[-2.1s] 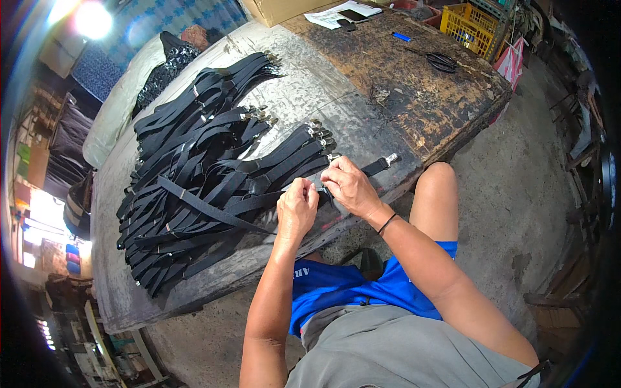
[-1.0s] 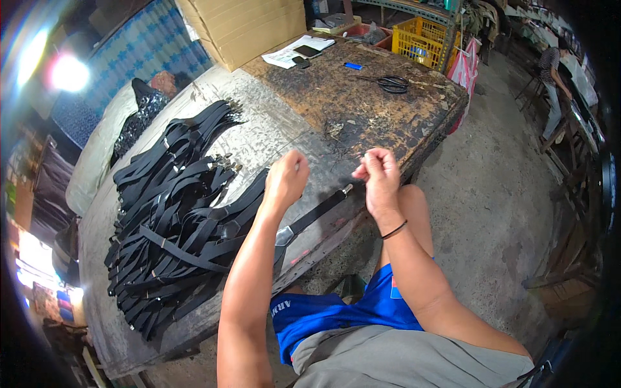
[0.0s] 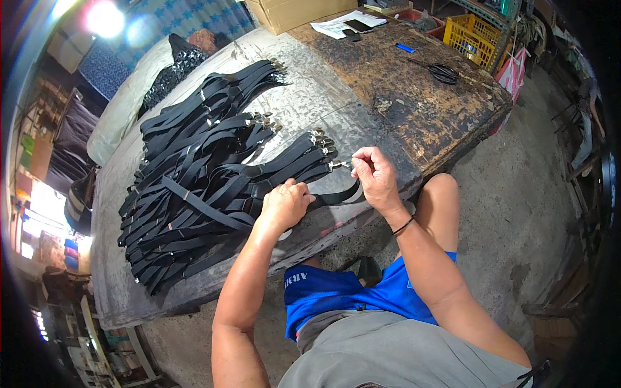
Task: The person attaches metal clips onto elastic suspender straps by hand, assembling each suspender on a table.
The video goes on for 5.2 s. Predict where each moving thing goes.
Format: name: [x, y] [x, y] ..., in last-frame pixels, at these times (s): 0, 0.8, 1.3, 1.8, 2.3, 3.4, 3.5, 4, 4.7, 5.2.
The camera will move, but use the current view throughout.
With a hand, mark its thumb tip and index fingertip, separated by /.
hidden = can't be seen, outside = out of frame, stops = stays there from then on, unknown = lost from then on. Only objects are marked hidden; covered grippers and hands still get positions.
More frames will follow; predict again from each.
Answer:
black Y-shaped suspender with metal clips: [296, 201] [307, 200] [314, 201] stops
small metal hand tool: [350, 163] [333, 169] [320, 198] [319, 201] [321, 198] hidden hidden [331, 171] [319, 191] [319, 192]
left hand: [312, 198]/[303, 195] [319, 208]/[319, 202] [310, 205]/[308, 204] [310, 206]/[308, 203] [308, 207]/[307, 204] [373, 97]/[368, 98] [378, 98]/[371, 98] [310, 166]/[306, 169] [306, 193]/[302, 190] [307, 194]/[303, 193]
right hand: [355, 159]/[356, 158] [336, 172]/[336, 173] [325, 200]/[324, 195] [326, 204]/[323, 198] [326, 198]/[325, 193] [328, 177]/[330, 177] [328, 178]/[330, 177] [337, 168]/[335, 168] [323, 188]/[323, 184] [323, 191]/[322, 187]

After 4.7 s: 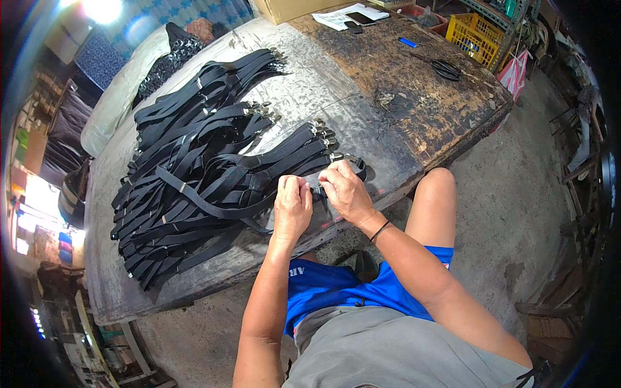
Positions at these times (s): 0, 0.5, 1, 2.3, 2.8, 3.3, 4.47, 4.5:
black Y-shaped suspender with metal clips: [315, 193] [316, 194] [317, 194] [324, 194] [352, 201] [323, 196] [321, 202] [321, 202]
small metal hand tool: [319, 183] [318, 185] [330, 169] [441, 130] [387, 140] [388, 133] [376, 143] [376, 143]
left hand: [306, 185]/[302, 183] [306, 187]/[302, 185] [319, 200]/[317, 196] [363, 187]/[350, 178] [388, 205]/[385, 180] [357, 211]/[347, 182] [330, 220]/[313, 195] [331, 221]/[313, 196]
right hand: [323, 181]/[323, 177] [323, 184]/[322, 180] [333, 167]/[335, 165] [448, 132]/[443, 130] [396, 135]/[391, 140] [395, 132]/[392, 136] [379, 140]/[381, 140] [379, 141]/[381, 141]

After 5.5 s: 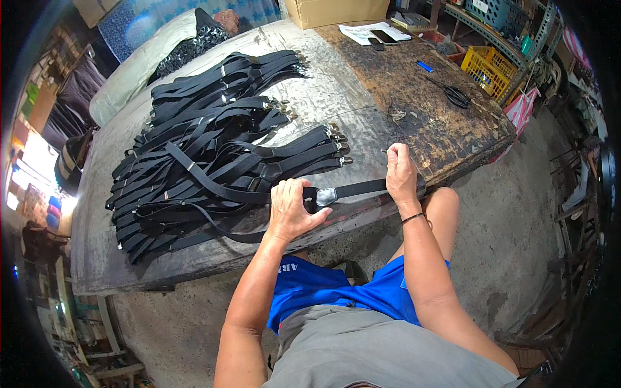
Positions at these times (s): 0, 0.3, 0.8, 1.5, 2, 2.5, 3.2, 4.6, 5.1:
black Y-shaped suspender with metal clips: [322, 197] [322, 193] [319, 124] [249, 139] [249, 157] [257, 146] hidden hidden hidden
black Y-shaped suspender with metal clips: hidden hidden hidden hidden hidden hidden [228, 114] hidden [312, 203]
small metal hand tool: [385, 150] hidden hidden hidden hidden hidden [458, 112] hidden hidden
left hand: [325, 211]/[308, 183] [317, 211]/[310, 179] [183, 151]/[183, 132] [92, 206]/[91, 195] [139, 235]/[120, 213] [226, 164]/[220, 136] [266, 105]/[259, 105] [109, 146]/[119, 132] [357, 190]/[356, 171]
right hand: [390, 150]/[392, 148] [399, 141]/[399, 140] [498, 99]/[492, 92] [371, 66]/[373, 67] [316, 116]/[317, 112] [424, 102]/[422, 104] [462, 113]/[459, 109] [503, 124]/[507, 124] [464, 248]/[464, 247]

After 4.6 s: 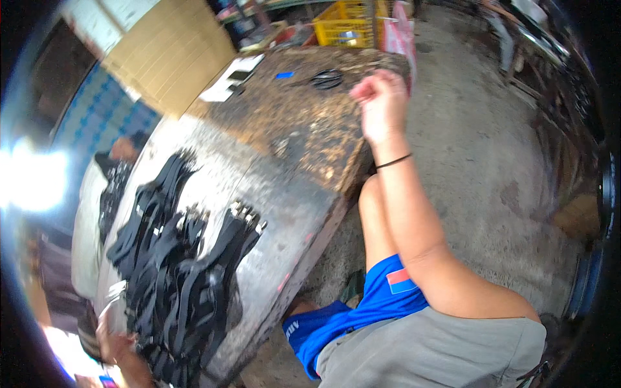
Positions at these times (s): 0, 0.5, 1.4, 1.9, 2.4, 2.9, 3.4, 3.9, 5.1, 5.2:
small metal hand tool: hidden hidden hidden [267, 254] [267, 268] [267, 268] [264, 235] [262, 234] [261, 263] [260, 263]
left hand: [110, 326]/[110, 313] [291, 241]/[279, 228] [267, 270]/[263, 270] [260, 271]/[259, 273] [261, 272]/[259, 274] [260, 272]/[258, 274] [279, 280]/[276, 278] [260, 260]/[258, 262] [257, 267]/[253, 269] [256, 268]/[253, 269]
right hand: [372, 77]/[376, 71] [441, 196]/[440, 195] [463, 160]/[461, 159] [268, 250]/[265, 248] [272, 267]/[268, 263] [271, 267]/[268, 264] [265, 234]/[265, 233] [264, 236]/[266, 234] [264, 261]/[262, 258] [263, 261]/[261, 259]

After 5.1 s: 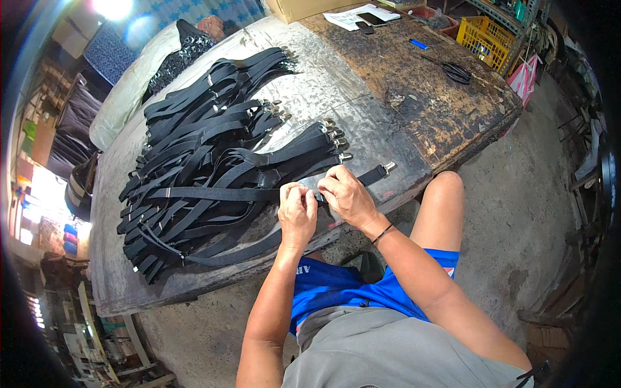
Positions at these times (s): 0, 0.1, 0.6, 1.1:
left hand: [310, 193]/[306, 192] [310, 193]/[306, 192] [341, 110]/[336, 110] [351, 105]/[343, 109]
right hand: [323, 191]/[323, 186] [322, 190]/[322, 187] [324, 185]/[324, 180] [327, 178]/[328, 176]

